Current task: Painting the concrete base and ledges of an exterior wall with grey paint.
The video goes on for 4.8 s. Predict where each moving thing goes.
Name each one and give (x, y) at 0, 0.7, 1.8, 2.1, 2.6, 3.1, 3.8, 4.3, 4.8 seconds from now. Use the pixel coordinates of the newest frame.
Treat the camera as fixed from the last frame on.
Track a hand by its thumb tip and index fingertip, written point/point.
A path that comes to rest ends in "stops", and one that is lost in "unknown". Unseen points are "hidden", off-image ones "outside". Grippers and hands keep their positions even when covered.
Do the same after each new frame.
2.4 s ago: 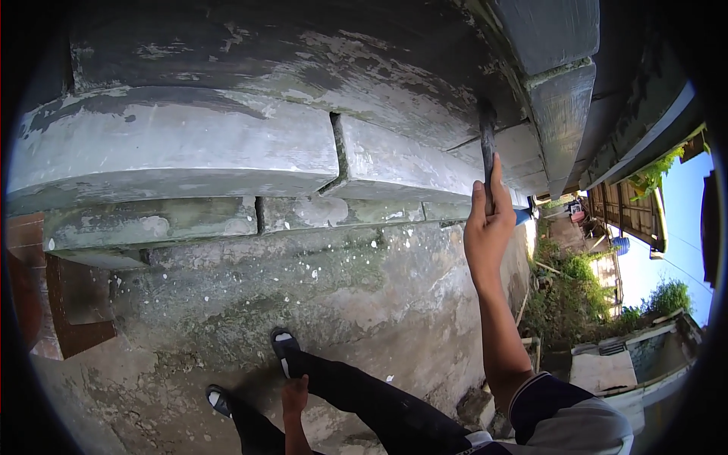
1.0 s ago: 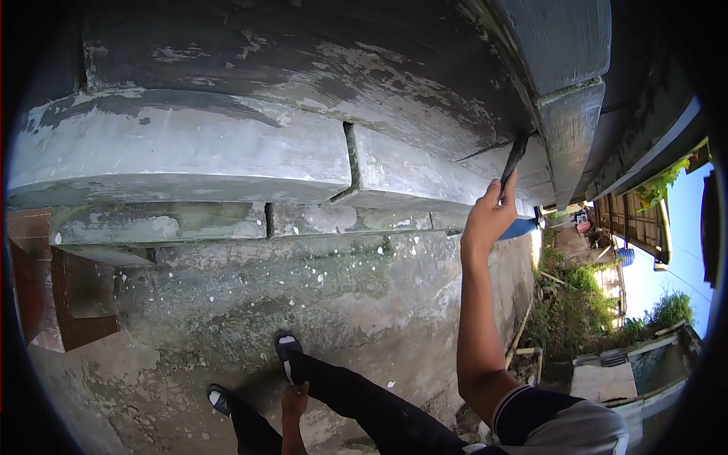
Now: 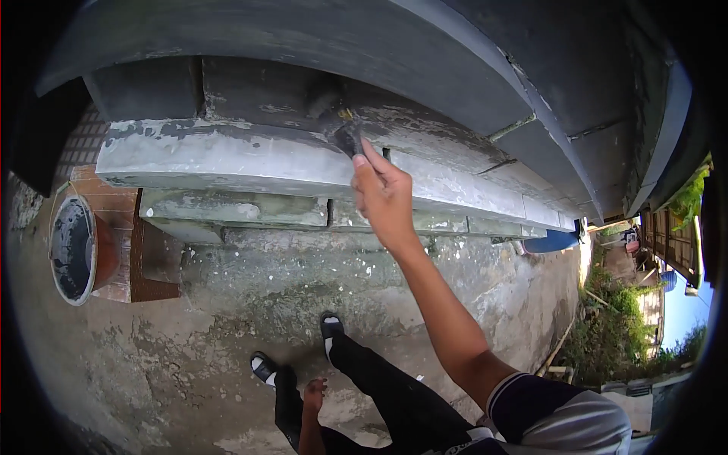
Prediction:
paintbrush coated in grey paint: (346, 131) (333, 121) (147, 303) (358, 363) (498, 322) (499, 318) (478, 322) (406, 430) (440, 312)
left hand: (318, 379)/(324, 382) (312, 410)/(324, 421) (273, 423)/(285, 416) (224, 435)/(237, 430) (195, 409)/(200, 393) (230, 391)/(232, 369) (180, 381)/(187, 359) (150, 316)/(153, 301) (247, 407)/(249, 397)
right hand: (354, 167)/(356, 142) (322, 142)/(358, 111) (197, 346)/(170, 308) (379, 380)/(368, 367) (491, 352)/(477, 357) (499, 340)/(488, 341) (473, 339)/(467, 350) (398, 441)/(391, 449) (426, 332)/(430, 321)

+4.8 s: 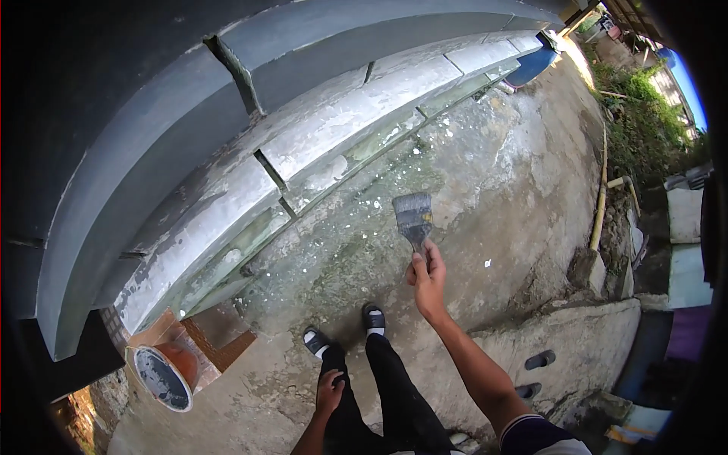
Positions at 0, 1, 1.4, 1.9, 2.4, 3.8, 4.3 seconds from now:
paintbrush coated in grey paint: (416, 227) (370, 95) (263, 174) (220, 167) (311, 106) (199, 233) (184, 239)
left hand: (341, 383)/(338, 374) (382, 364)/(383, 364) (379, 365)/(379, 367) stops
right hand: (411, 256)/(413, 241) (357, 118)/(365, 94) (284, 201)/(290, 161) (209, 210)/(234, 171) (290, 129)/(317, 111) (217, 263)/(216, 220) (199, 268)/(199, 226)

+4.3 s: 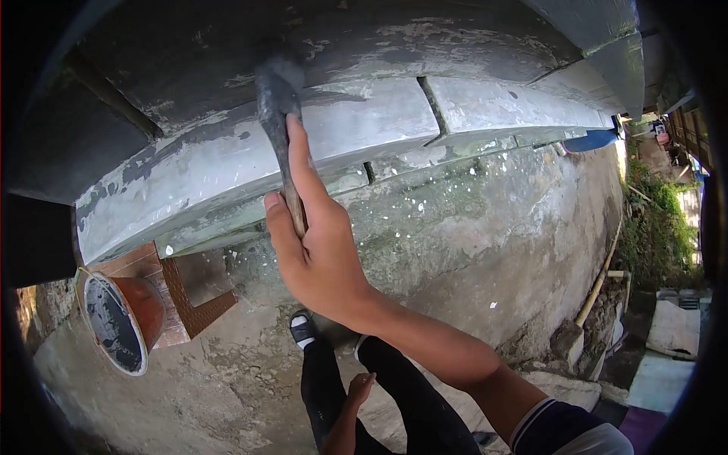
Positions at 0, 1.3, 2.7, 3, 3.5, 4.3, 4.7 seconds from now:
paintbrush coated in grey paint: (281, 127) (450, 90) (287, 284) (488, 343) outside outside (136, 438)
left hand: (374, 373)/(372, 380) (373, 367)/(369, 372) (355, 361)/(352, 355) (335, 385)/(340, 384) (308, 442)/(311, 435) outside outside
right hand: (282, 193)/(323, 120) (448, 153)/(481, 108) (333, 351)/(318, 282) (506, 375)/(474, 378) outside outside (147, 448)/(164, 448)

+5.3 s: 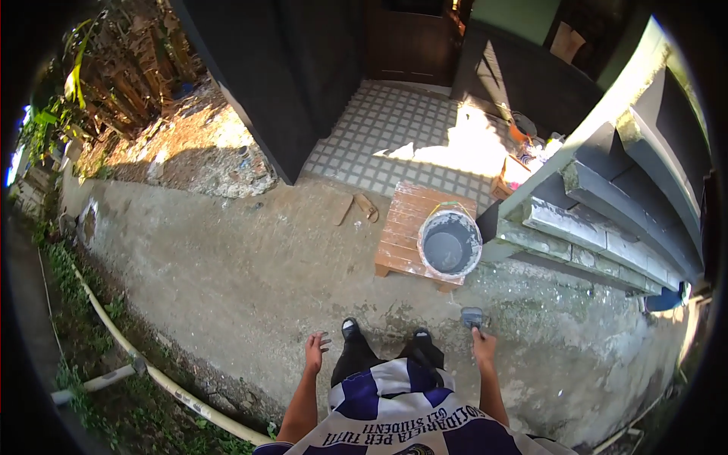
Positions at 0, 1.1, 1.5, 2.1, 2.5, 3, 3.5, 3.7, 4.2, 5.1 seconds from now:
paintbrush coated in grey paint: (473, 322) (447, 250) (437, 254) (441, 251) (438, 254) (436, 254) (432, 257) (439, 251) (438, 259) (441, 257)
left hand: (318, 334)/(322, 333) (403, 270)/(401, 268) (413, 270)/(411, 269) (412, 273)/(411, 271) (413, 273)/(412, 271) (413, 272)/(411, 272) (413, 273)/(412, 272) (414, 273)/(413, 272) (413, 272)/(412, 272) (406, 268)/(408, 270)
right hand: (473, 329)/(473, 341) (439, 251)/(440, 252) (432, 254)/(434, 257) (437, 249)/(438, 251) (434, 253)/(435, 253) (435, 255)/(438, 253) (430, 257)/(430, 252) (437, 252)/(439, 248) (441, 260)/(440, 258) (434, 265)/(435, 267)

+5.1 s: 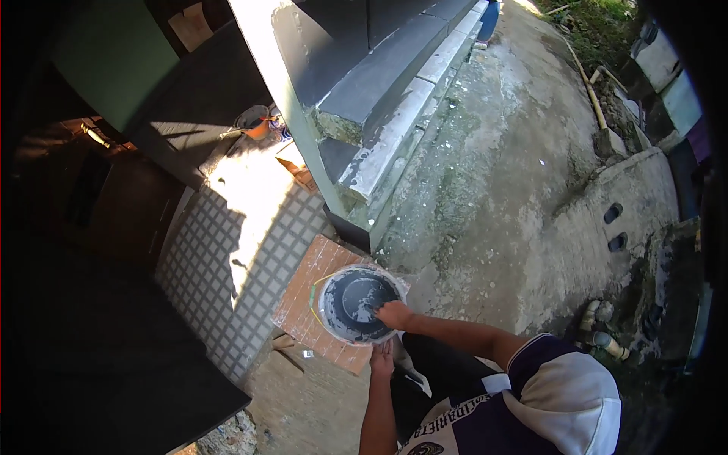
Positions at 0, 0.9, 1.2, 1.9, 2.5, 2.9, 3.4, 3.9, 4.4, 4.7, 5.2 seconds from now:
paintbrush coated in grey paint: (373, 307) (382, 300) (382, 289) (432, 334) (507, 327) (567, 289) (585, 246) (584, 223) (534, 138) (498, 110) (430, 68)
left hand: (372, 343)/(374, 337) (383, 334)/(387, 331) (375, 334)/(380, 330) (353, 424)/(360, 416) (361, 378)/(364, 372) (426, 348)/(420, 344) (421, 321)/(416, 322) (438, 269)/(434, 269) (447, 287)/(443, 289) (467, 254)/(457, 249) (490, 269)/(479, 256)
right hand: (380, 319)/(382, 318) (384, 306)/(385, 301) (393, 294)/(395, 291) (454, 351)/(447, 352) (515, 350)/(511, 346) (566, 305)/(566, 305) (588, 255)/(581, 264) (587, 229)/(584, 241) (542, 145)/(540, 156) (511, 120)/(505, 114) (435, 81)/(432, 74)

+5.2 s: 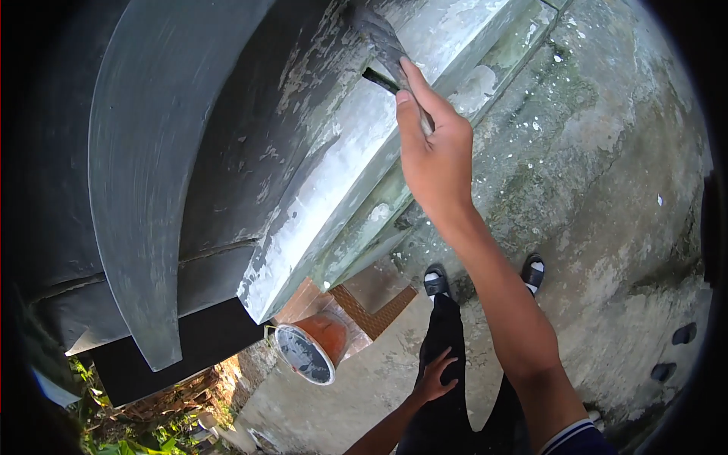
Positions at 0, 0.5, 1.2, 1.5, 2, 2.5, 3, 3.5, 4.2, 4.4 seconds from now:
paintbrush coated in grey paint: (392, 57) (377, 43) (310, 143) (387, 86) (382, 90) (381, 104) (358, 101) (369, 102) (290, 180) (336, 148)
left hand: (456, 380)/(457, 359) (442, 372)/(443, 353) (441, 369)/(440, 347) (445, 371)/(444, 350) (446, 373)/(445, 353) (443, 370)/(442, 349) (441, 370)/(439, 352) (441, 370)/(440, 352) (436, 369)/(436, 351) (445, 368)/(444, 350)
right hand: (400, 108)/(403, 74) (378, 101)/(390, 56) (333, 201)/(332, 171) (398, 125)/(395, 106) (392, 132)/(390, 109) (390, 142)/(387, 126) (353, 174)/(364, 133) (361, 176)/(369, 128) (309, 248)/(298, 200) (357, 214)/(349, 168)

